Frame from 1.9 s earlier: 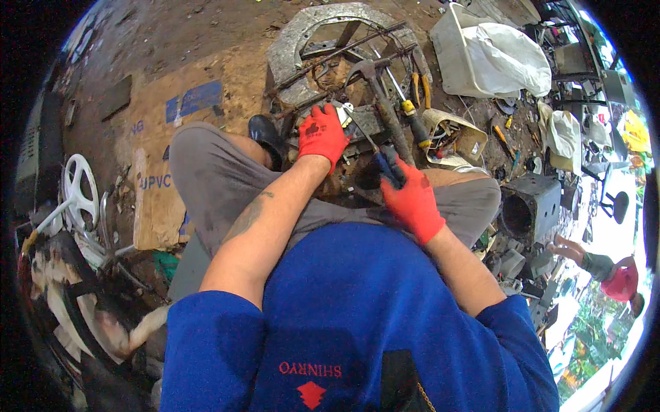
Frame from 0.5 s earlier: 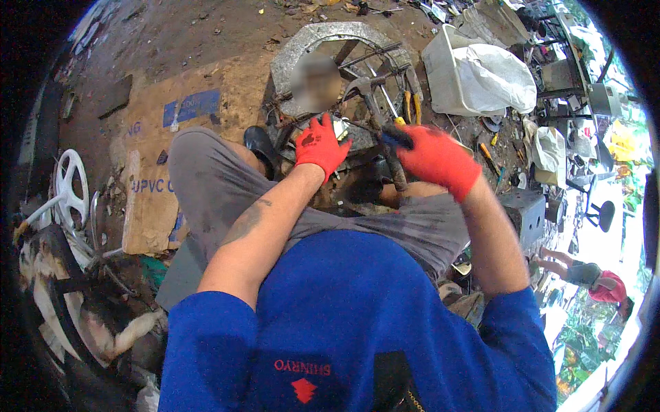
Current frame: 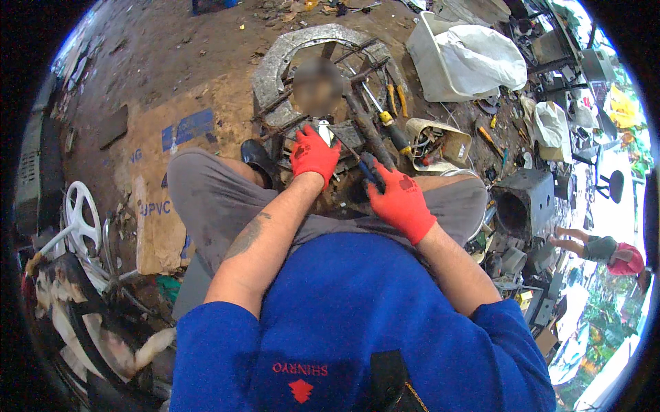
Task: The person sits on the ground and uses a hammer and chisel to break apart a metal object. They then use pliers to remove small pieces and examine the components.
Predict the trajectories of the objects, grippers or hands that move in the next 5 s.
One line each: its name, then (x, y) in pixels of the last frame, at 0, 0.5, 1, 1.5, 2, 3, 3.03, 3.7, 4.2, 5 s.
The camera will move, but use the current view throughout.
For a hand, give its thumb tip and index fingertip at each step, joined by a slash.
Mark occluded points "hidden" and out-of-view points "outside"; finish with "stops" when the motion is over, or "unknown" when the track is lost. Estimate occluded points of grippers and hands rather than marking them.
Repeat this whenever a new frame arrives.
blue-handled screwdriver: (360, 163) (355, 156) (345, 135) (353, 123) (336, 103) (363, 123) (363, 128) (357, 135) (332, 88) (369, 169)
left hand: (338, 144)/(306, 130) (340, 150)/(313, 135) (341, 149)/(315, 132) (341, 148)/(317, 132) (343, 148)/(316, 131) (340, 147)/(317, 132) (340, 147)/(317, 132) (337, 148)/(315, 133) (346, 151)/(320, 130) (340, 152)/(311, 123)
right hand: (370, 186)/(375, 161) (366, 176)/(370, 160) (356, 152)/(364, 148) (362, 140)/(370, 135) (351, 114)/(351, 108) (375, 125)/(383, 125) (375, 134)/(382, 130) (365, 142)/(376, 131) (327, 70)/(342, 77) (376, 191)/(385, 165)

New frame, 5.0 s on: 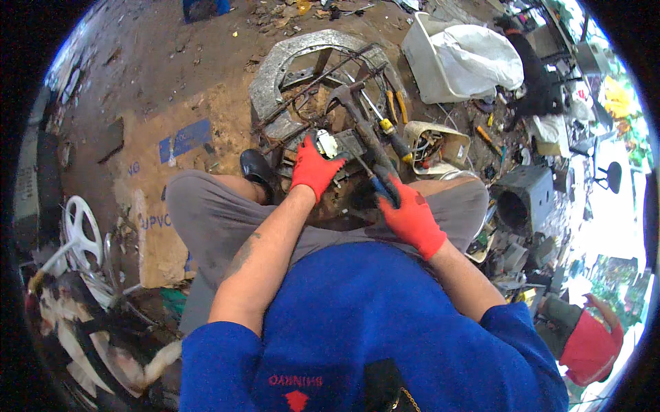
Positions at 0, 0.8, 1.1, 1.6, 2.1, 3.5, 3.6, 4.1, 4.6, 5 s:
blue-handled screwdriver: (372, 178) (357, 175) (359, 169) (362, 163) (376, 155) (359, 165) (364, 168) (376, 165) (370, 143) (348, 126)
left hand: (342, 160)/(311, 132) (344, 157)/(317, 139) (348, 153)/(319, 136) (347, 155)/(320, 136) (340, 157)/(314, 131) (342, 151)/(317, 132) (344, 152)/(319, 132) (346, 155)/(317, 139) (341, 158)/(322, 142) (340, 157)/(324, 140)
right hand: (380, 200)/(388, 174) (364, 202)/(368, 178) (365, 190)/(372, 167) (366, 174)/(366, 160) (385, 170)/(389, 149) (367, 174)/(363, 169) (371, 179)/(371, 164) (387, 176)/(387, 163) (378, 154)/(385, 148) (363, 129)/(371, 121)

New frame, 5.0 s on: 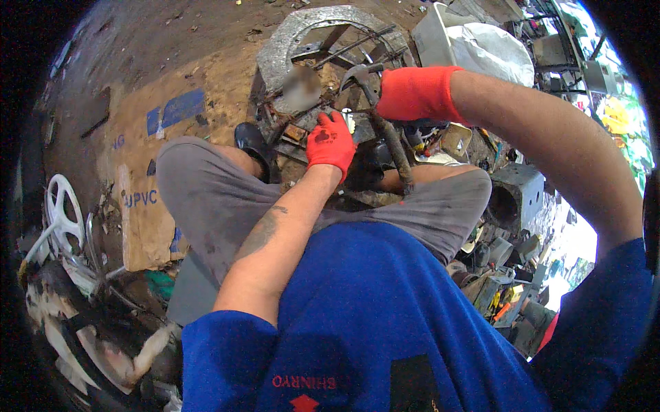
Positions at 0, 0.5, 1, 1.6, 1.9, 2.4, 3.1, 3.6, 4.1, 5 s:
blue-handled screwdriver: (369, 109) (379, 119) (385, 159) (392, 179) (407, 194) (407, 188) (435, 174) (419, 188) (450, 183) (420, 158)
small transformer: (346, 122) (348, 122) (346, 125) (334, 127) (341, 134) (340, 135) (359, 158) (351, 158) (375, 179) (324, 150)
left hand: (348, 139)/(332, 119) (348, 140)/(332, 116) (355, 137)/(328, 116) (352, 141)/(320, 104) (360, 148)/(344, 120) (357, 148)/(329, 115) (365, 178)/(354, 140) (357, 178)/(348, 132) (368, 209)/(390, 153) (324, 166)/(333, 138)
right hand: (387, 115)/(393, 107) (389, 133)/(398, 128) (391, 175)/(400, 155) (400, 206)/(405, 177) (413, 224)/(418, 192) (416, 211)/(411, 188) (452, 190)/(442, 186) (431, 213)/(420, 194) (465, 192)/(460, 198) (411, 200)/(410, 182)

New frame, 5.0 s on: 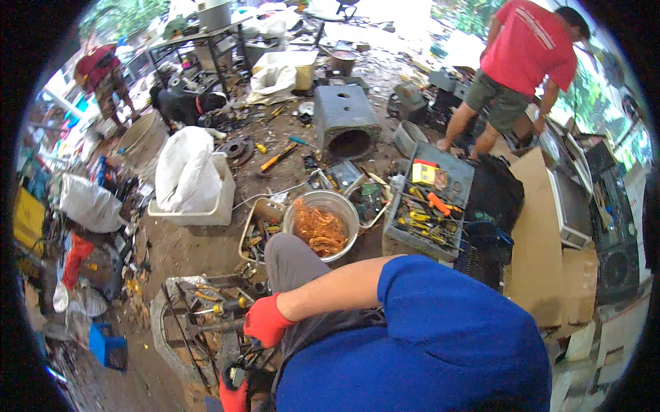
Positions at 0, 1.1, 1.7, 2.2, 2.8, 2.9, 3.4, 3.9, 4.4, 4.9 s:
blue-handled screwdriver: (237, 328) (222, 356) (209, 362) (214, 368) (224, 368) (220, 363) (227, 356) (232, 334) (241, 300) (248, 277)
small transformer: (236, 376) (240, 379) (241, 386) (243, 388) (221, 391) (219, 387) (227, 388) (227, 384) (223, 389) (228, 386)
thin metal core plates: hidden hidden hidden hidden hidden hidden hidden (238, 368) (228, 303) (239, 292)
left hand: (245, 380)/(231, 366) (238, 380)/(234, 368) (233, 384)/(221, 372) (231, 383)/(236, 371) (225, 386)/(216, 377) (220, 382)/(214, 372) (216, 381)/(220, 361) (230, 382)/(217, 366) (213, 387)/(218, 373) (230, 389)/(227, 375)
right hand: (268, 341)/(259, 333) (234, 373)/(223, 357) (226, 379)/(214, 359) (230, 383)/(212, 359) (238, 385)/(222, 361) (231, 383)/(212, 359) (235, 377)/(220, 350) (236, 353)/(228, 332) (239, 313)/(234, 286) (247, 298)/(234, 282)

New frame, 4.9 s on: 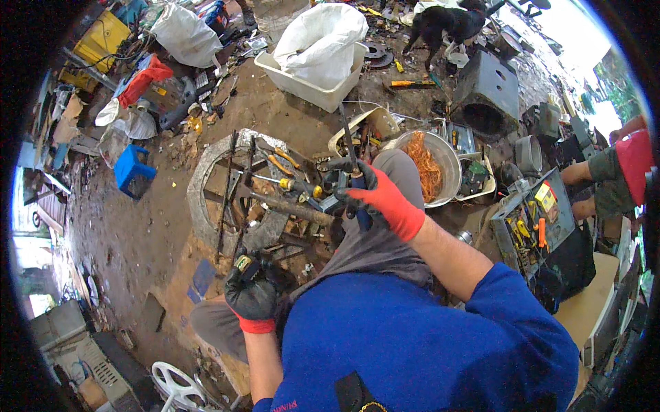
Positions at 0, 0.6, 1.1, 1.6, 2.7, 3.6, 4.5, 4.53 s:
blue-handled screwdriver: (356, 172) (413, 153) (427, 149) (414, 146) (423, 138) (455, 137) hidden hidden
small transformer: (246, 268) (255, 260) (255, 257) (252, 262) (255, 278) (245, 265) (252, 259) (249, 261)
thin metal core plates: (336, 181) (387, 163) (404, 147) (384, 149) (404, 139) (431, 150) hidden hidden
left hand: (248, 271)/(253, 255) (250, 277)/(262, 251) (249, 273)/(260, 255) (236, 272)/(252, 252) (249, 268)/(262, 260) (230, 273)/(245, 259) (243, 265)/(252, 251) (239, 265)/(250, 251)
right hand: (342, 193)/(335, 168) (400, 162)/(399, 143) (416, 143)/(415, 130) (406, 147)/(405, 137) (409, 141)/(414, 130) (444, 143)/(461, 129) (432, 202)/(432, 200) (431, 196)/(430, 194)

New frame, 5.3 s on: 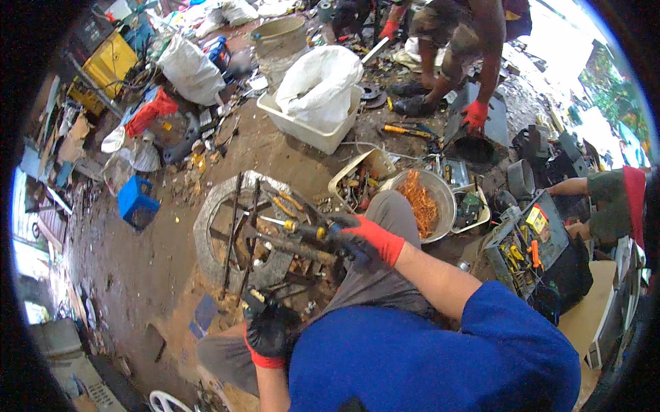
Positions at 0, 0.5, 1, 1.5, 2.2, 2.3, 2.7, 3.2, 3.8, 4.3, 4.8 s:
small transformer: (255, 300) (266, 304) (262, 298) (267, 276) stops
left hand: (262, 308)/(267, 296) (273, 308)/(261, 297) (271, 302)/(249, 289) (276, 282)/(254, 268) (279, 283)/(254, 274) (278, 281)/(252, 273) (283, 286)/(260, 271) (281, 284)/(254, 274) (281, 284)/(254, 275) stops

